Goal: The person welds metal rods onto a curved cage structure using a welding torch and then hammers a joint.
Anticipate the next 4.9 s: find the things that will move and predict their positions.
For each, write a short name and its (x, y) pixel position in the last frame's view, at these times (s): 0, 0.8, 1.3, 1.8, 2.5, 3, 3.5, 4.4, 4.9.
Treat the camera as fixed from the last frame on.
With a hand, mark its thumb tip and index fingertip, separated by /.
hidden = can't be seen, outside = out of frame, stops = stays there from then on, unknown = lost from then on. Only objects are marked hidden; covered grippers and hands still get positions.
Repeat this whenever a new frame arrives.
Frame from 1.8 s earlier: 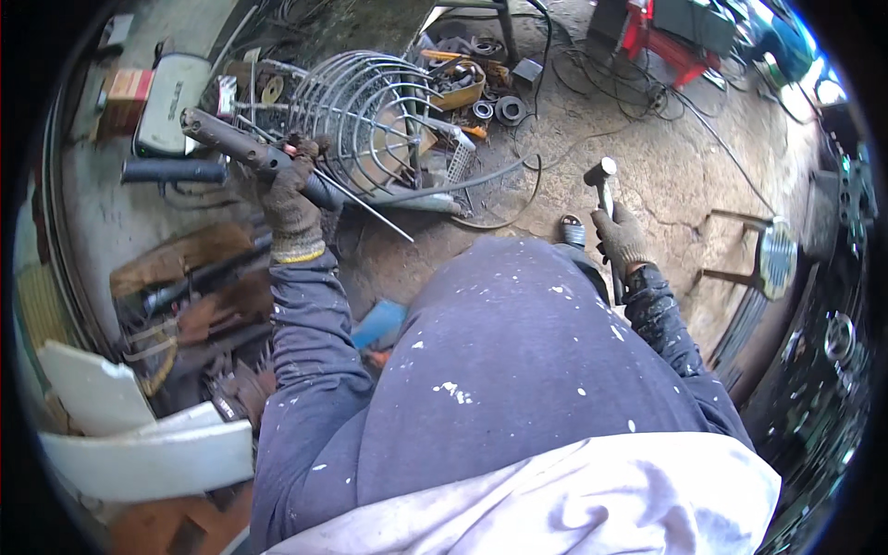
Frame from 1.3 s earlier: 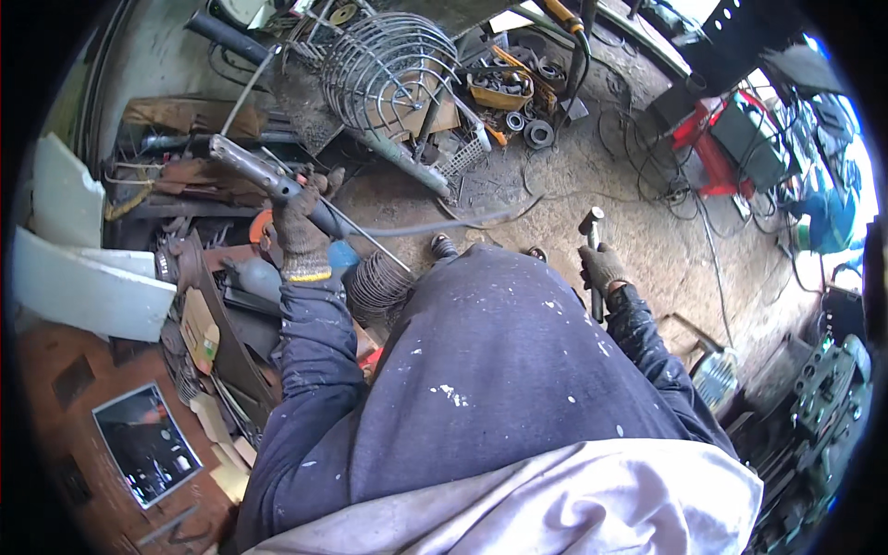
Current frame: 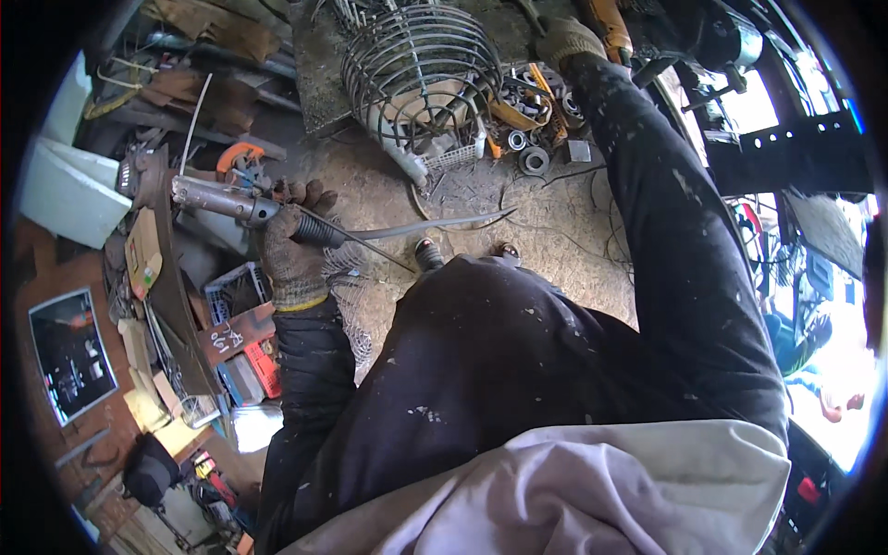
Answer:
welding electrode holder: (243, 208) (341, 197) (313, 223) (328, 214) (322, 203) (309, 202) (312, 238) (322, 237) (318, 224)
metal hammer: (531, 17) (543, 55) stops
thin metal rod: (355, 239) (489, 169) (456, 139) (441, 146) (443, 144) (439, 145) stops
left hand: (292, 215)/(284, 183) (412, 216)/(385, 186) (364, 255)/(352, 228) (364, 256)/(356, 234) (361, 250)/(354, 225) (351, 249)/(349, 223) (365, 278)/(356, 250) (373, 272)/(363, 246) (364, 264)/(353, 237)
right hand: (536, 36)/(540, 18) (532, 220)/(522, 188) (520, 214)/(512, 174) (491, 223)/(491, 186) (493, 228)/(489, 190) (490, 224)/(486, 185) (490, 212)/(484, 183) (485, 224)/(479, 181) (489, 228)/(482, 184)

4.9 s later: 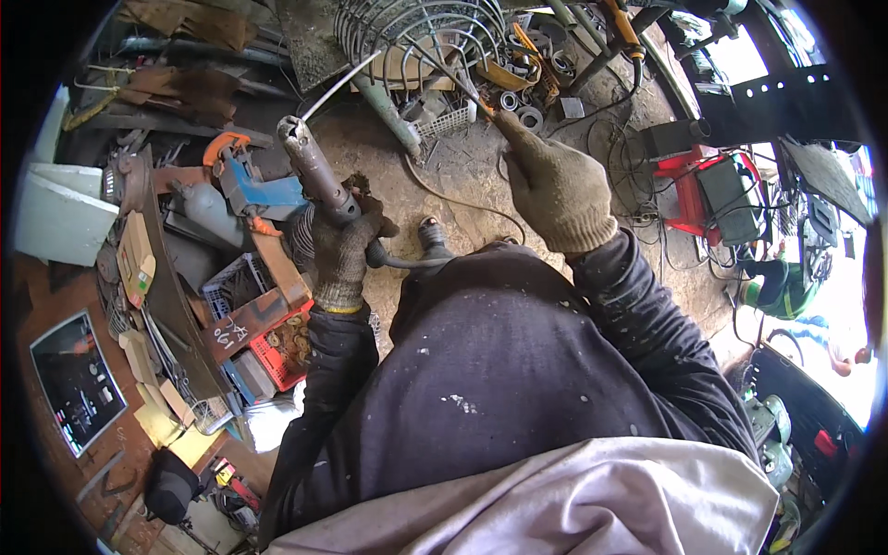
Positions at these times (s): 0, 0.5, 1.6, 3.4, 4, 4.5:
welding electrode holder: (322, 178) (322, 146) (321, 137) hidden (317, 136) (326, 131)
thin metal rod: (450, 76) (464, 82) (466, 85) hidden (471, 93) (469, 89)
left hand: (376, 215)/(361, 189) (350, 187)/(347, 173) (344, 183)/(344, 166) (323, 172)/(330, 159) (340, 182)/(345, 167) (345, 181)/(346, 177)
right hand: (512, 159)/(502, 113) (527, 167)/(517, 125) (526, 171)/(517, 128) (532, 174)/(522, 143) (527, 174)/(517, 127) (524, 173)/(513, 126)

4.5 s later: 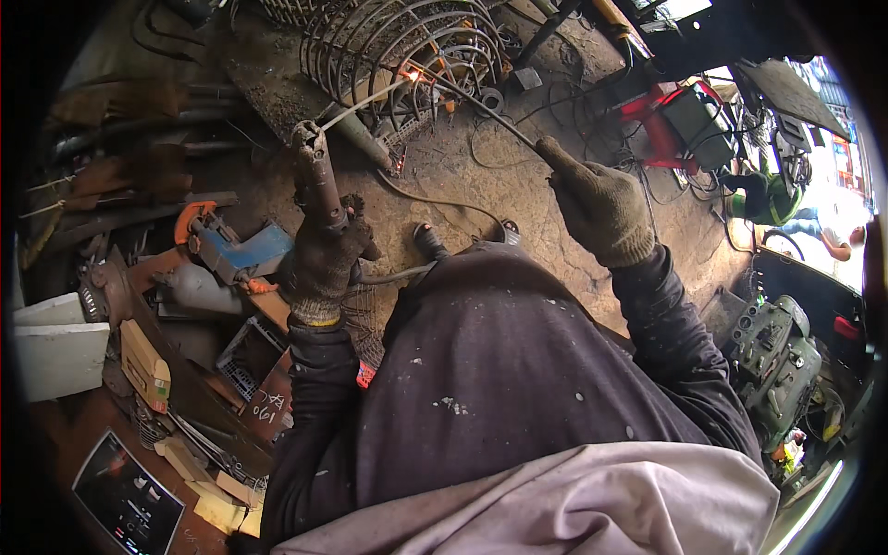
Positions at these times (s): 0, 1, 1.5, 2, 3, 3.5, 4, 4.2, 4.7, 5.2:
welding electrode holder: (320, 183) (321, 185) (307, 192) (306, 190) (286, 190) (243, 222) (261, 237) (269, 256) (300, 249) (293, 254)
metal hammer: outside outside outside outside outside outside outside outside outside (547, 16)
thin metal rod: (483, 108) (483, 109) (483, 110) (470, 108) (492, 104) (570, 27) outside outside hidden hidden
left hand: (362, 233)/(358, 226) (349, 236)/(339, 205) (355, 240)/(351, 219) (346, 229)/(338, 213) (341, 228)/(332, 213) (296, 248)/(276, 222) (321, 247)/(300, 234) (321, 263)/(303, 252) (372, 254)/(343, 237) (366, 258)/(335, 241)
right hand: (558, 187)/(543, 143) (561, 185)/(548, 146) (553, 181)/(539, 141) (544, 181)/(527, 141) (571, 180)/(553, 137) (603, 106)/(599, 78) (525, 23)/(518, 11) (501, 2)/outside outside outside

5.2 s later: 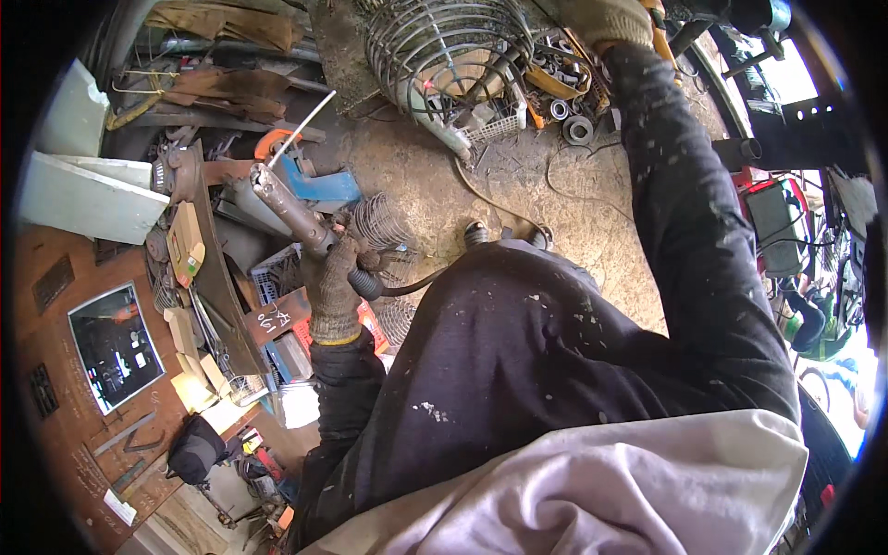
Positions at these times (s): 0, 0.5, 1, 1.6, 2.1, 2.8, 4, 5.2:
welding electrode holder: (300, 218) (273, 178) (295, 36) outside outside outside outside (382, 4)
metal hammer: (584, 56) (586, 97) (585, 143) (454, 162) (484, 183) (486, 182) (470, 179) (529, 195)
left hand: (350, 240)/(336, 218) (324, 215)/(317, 189) (306, 72)/(313, 29) (399, 37)/(412, 15) (413, 49)/(418, 22) (414, 47)/(420, 22) (415, 44)/(425, 17) (434, 43)/(442, 22)
right hand: outside (578, 0)/outside (556, 165)/(563, 155) (437, 193)/(437, 180) (452, 205)/(452, 186) (460, 205)/(454, 186) (450, 200)/(446, 185) (491, 220)/(523, 211)

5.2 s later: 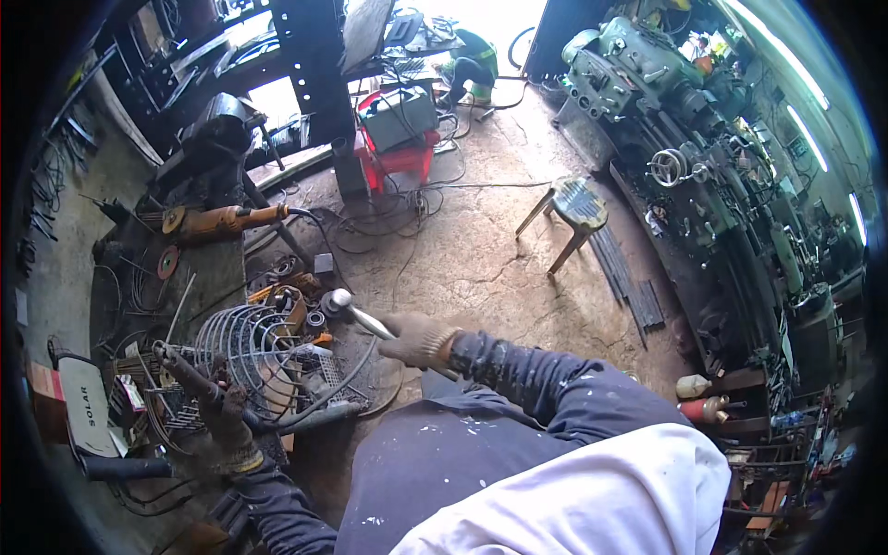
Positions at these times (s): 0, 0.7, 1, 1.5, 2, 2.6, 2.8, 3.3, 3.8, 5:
welding electrode holder: (201, 388) (242, 503) (321, 529) (336, 521) (330, 525) (328, 529) (321, 525) (363, 486) (402, 478) (385, 482)
metal hammer: (364, 318) (242, 274) (217, 278) (220, 267) (222, 257) stops
thin metal rod: hidden hidden hidden hidden hidden hidden hidden (215, 299) (222, 286) (335, 350)
left hand: (243, 365)/(228, 355) (262, 474)/(245, 480) (337, 496)/(314, 505) (373, 483)/(335, 501) (354, 494)/(329, 508) (352, 500)/(330, 507) (342, 497)/(330, 497) (383, 445)/(364, 456) (417, 433)/(402, 447) (411, 442)/(395, 450)
right hand: (382, 349)/(380, 329) (270, 281)/(264, 273) (226, 279)/(222, 269) (218, 275)/(199, 268) (236, 275)/(238, 272) (235, 290)/(236, 279) (234, 290)/(238, 281) (233, 293)/(232, 290) (256, 272)/(248, 276) (380, 316)/(361, 323)

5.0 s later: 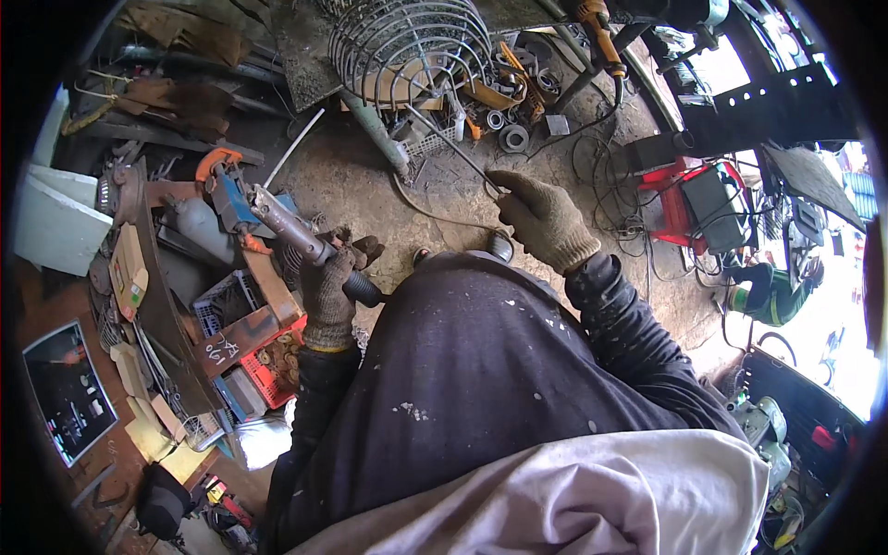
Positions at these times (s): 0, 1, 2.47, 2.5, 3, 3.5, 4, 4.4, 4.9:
welding electrode holder: (294, 229) (304, 227) (308, 222) (305, 222) (278, 176) (265, 203) (293, 154) (283, 195) (297, 202)
thin metal rod: (452, 147) (464, 123) (460, 110) (460, 109) (349, 171) (370, 193) (402, 160) (454, 114) (466, 106)
left hand: (348, 253)/(338, 235) (356, 248)/(350, 231) (359, 247)/(348, 230) (358, 246)/(347, 229) (338, 184)/(339, 156) (306, 185)/(310, 173) (352, 151)/(348, 133) (347, 205)/(337, 177) (354, 222)/(343, 205)
right hand: (505, 201)/(493, 177) (516, 183)/(506, 158) (511, 169)/(497, 146) (514, 174)/(499, 149) (424, 203)/(401, 176) (454, 220)/(425, 197) (465, 186)/(452, 177) (537, 185)/(520, 155) (549, 175)/(532, 140)

